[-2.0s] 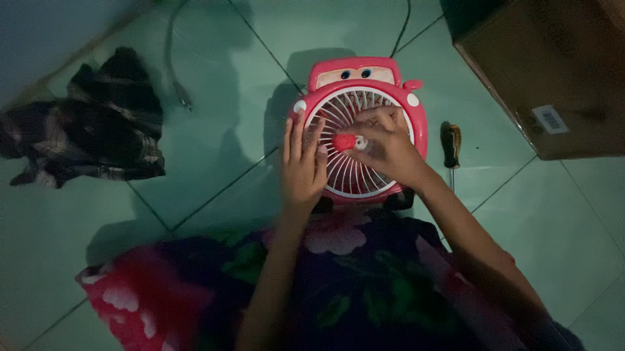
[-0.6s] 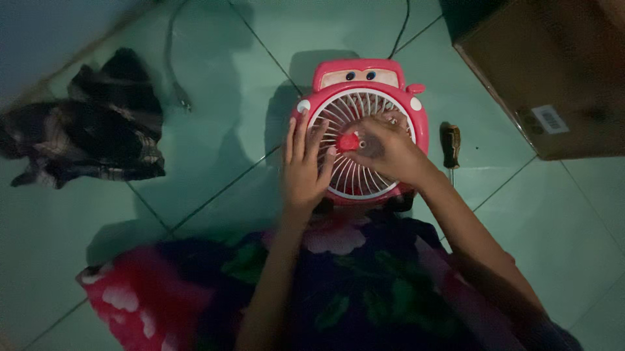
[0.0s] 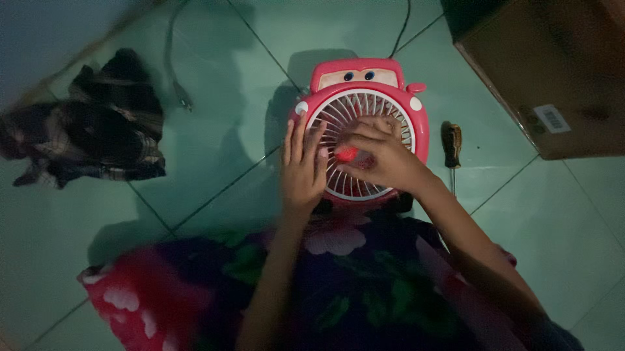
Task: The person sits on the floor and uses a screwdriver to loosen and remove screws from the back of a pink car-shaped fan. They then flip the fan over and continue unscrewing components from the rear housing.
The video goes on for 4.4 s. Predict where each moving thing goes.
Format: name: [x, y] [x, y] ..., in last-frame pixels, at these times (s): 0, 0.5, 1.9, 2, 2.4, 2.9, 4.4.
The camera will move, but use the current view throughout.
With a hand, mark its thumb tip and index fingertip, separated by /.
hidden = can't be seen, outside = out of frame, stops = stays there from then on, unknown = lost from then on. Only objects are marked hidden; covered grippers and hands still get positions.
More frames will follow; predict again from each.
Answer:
small red round cap: [346, 153] [343, 145] [343, 145] [343, 145] [344, 143] [370, 140] [355, 152]
left hand: [323, 149]/[322, 122] [323, 149]/[321, 123] [329, 151]/[309, 119] [329, 153]/[309, 121] [327, 153]/[305, 123] [325, 150]/[318, 122] [336, 161]/[322, 128]
right hand: [342, 172]/[340, 152] [364, 158]/[354, 138] [382, 143]/[395, 129] [378, 139]/[392, 126] [345, 158]/[345, 129] [375, 159]/[375, 129] [369, 167]/[358, 153]

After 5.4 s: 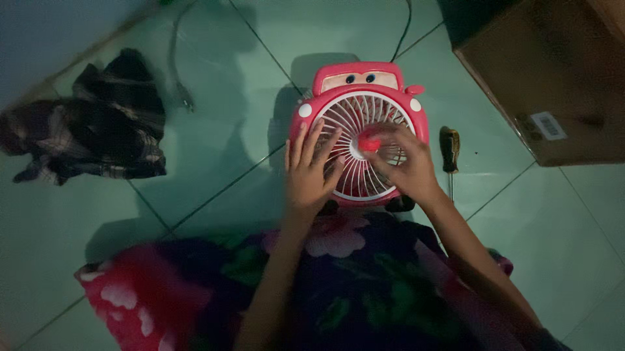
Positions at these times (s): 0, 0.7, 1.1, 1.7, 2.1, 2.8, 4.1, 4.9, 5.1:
left hand: [344, 159]/[338, 129] [344, 159]/[337, 129] [342, 162]/[327, 130] [344, 160]/[328, 125] [345, 160]/[327, 123] [343, 159]/[328, 124] [343, 160]/[329, 125] [343, 158]/[326, 124] [342, 159]/[323, 126]
right hand: [366, 156]/[372, 138] [364, 164]/[365, 141] [364, 163]/[366, 146] [362, 163]/[367, 142] [358, 159]/[373, 141] [369, 160]/[366, 148] [368, 164]/[369, 151] [364, 174]/[366, 156] [369, 180]/[371, 152]

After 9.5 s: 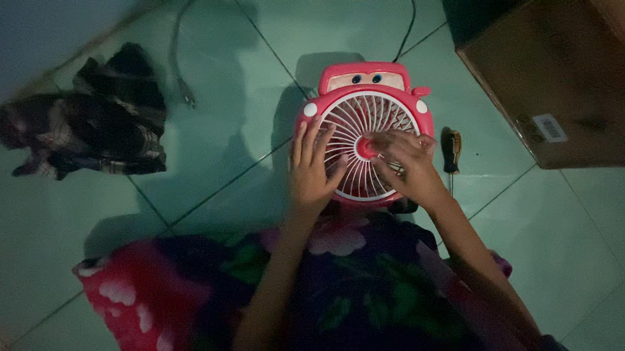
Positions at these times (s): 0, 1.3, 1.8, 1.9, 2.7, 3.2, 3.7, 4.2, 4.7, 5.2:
left hand: [347, 159]/[330, 126] [341, 150]/[330, 135] [343, 151]/[326, 125] [343, 152]/[327, 123] [339, 147]/[332, 129] stops
right hand: [370, 163]/[369, 147] [366, 160]/[376, 137] [359, 152]/[385, 134] [359, 150]/[385, 136] [374, 159]/[362, 129] [365, 155]/[377, 131] [355, 150]/[379, 137] [376, 161]/[374, 133] [374, 161]/[374, 138] [365, 163]/[368, 134]

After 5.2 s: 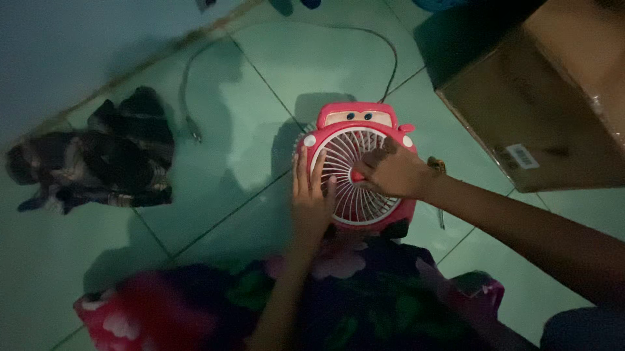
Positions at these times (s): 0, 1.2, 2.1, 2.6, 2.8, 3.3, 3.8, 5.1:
right hand: [359, 189]/[359, 164] [355, 184]/[365, 161] [356, 186]/[358, 166] [355, 188]/[360, 167] [354, 187]/[358, 165] [353, 179]/[367, 164] [355, 182]/[365, 156] [354, 170]/[374, 159]

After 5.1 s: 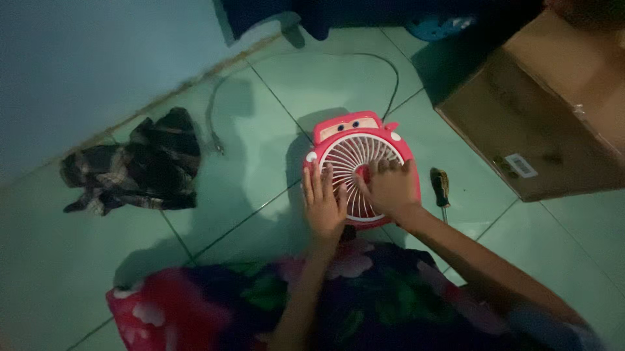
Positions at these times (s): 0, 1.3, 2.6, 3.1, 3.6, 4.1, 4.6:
right hand: [358, 178]/[376, 169] [354, 188]/[366, 167] [353, 187]/[362, 172] [355, 182]/[364, 166] [349, 179]/[371, 180] [352, 188]/[371, 169] [350, 170]/[371, 174]

